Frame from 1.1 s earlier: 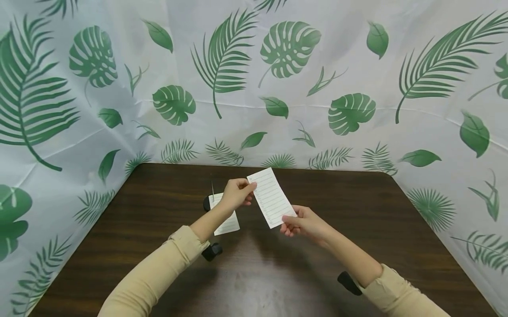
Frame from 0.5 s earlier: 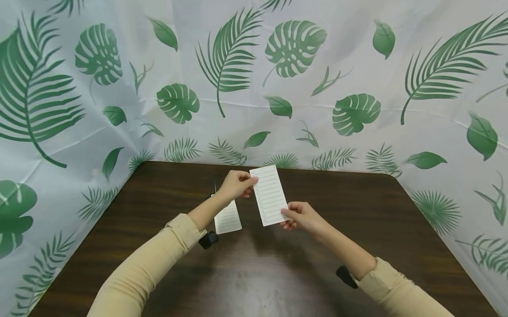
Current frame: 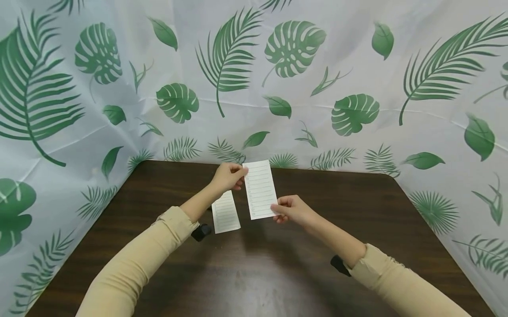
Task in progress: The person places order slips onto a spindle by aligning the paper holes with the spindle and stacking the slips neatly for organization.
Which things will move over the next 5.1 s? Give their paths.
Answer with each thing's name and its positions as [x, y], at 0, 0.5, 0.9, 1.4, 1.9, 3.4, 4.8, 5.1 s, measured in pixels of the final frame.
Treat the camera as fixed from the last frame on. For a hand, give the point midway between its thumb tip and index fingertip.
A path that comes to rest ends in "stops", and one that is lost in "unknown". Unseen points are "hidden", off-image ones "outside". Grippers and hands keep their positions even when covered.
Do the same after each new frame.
white lined order slip: [260, 189] [249, 183] [236, 177] [227, 177] [225, 181] [224, 185] [225, 197] [225, 200]
left hand: [256, 173] [242, 165] [234, 162] [225, 162] [223, 165] [222, 170] [223, 183] [223, 185]
right hand: [279, 210] [268, 204] [256, 198] [247, 196] [243, 199] [243, 203] [245, 214] [244, 216]

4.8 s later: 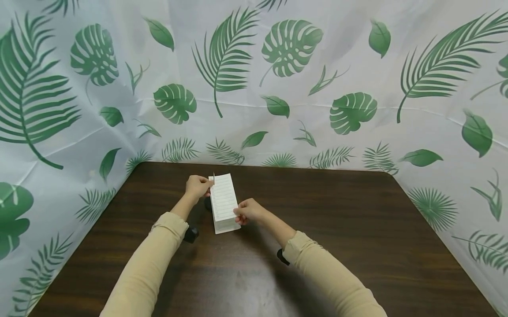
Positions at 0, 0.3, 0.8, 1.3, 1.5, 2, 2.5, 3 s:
white lined order slip: [224, 197] [223, 200] [223, 204] [224, 206] stops
left hand: [222, 183] [222, 185] [222, 188] [222, 190] [222, 190] [221, 194] stops
right hand: [244, 214] [244, 216] [242, 219] [243, 223] [243, 224] stops

